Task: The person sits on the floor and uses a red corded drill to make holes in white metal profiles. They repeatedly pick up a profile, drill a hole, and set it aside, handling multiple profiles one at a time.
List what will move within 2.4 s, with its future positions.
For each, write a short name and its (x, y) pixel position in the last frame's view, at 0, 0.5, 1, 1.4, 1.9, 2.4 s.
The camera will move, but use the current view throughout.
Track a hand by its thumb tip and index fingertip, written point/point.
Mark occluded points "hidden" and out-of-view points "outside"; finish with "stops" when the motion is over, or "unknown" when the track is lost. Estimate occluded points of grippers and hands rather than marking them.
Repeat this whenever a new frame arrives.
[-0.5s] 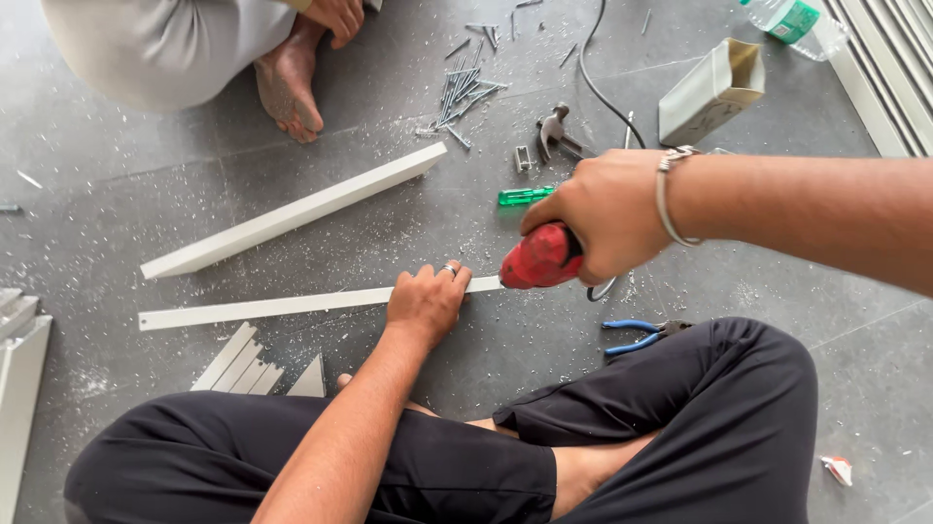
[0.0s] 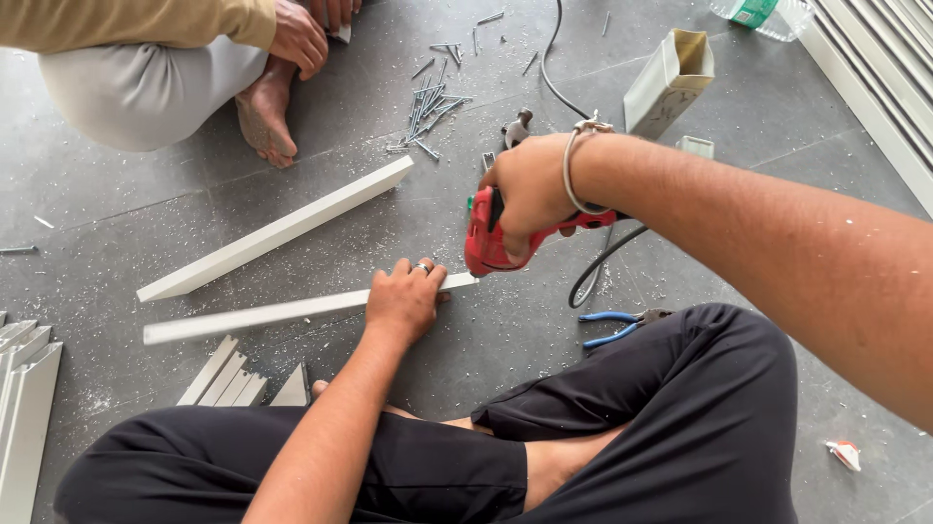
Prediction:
red corded drill: (503, 233) (496, 239) (491, 242) (504, 252) (496, 246) (489, 248)
right hand: (527, 261)/(504, 224) (518, 264)/(507, 230) (534, 268)/(504, 233) (544, 285)/(503, 229) (541, 272)/(496, 223) (529, 275)/(494, 232)

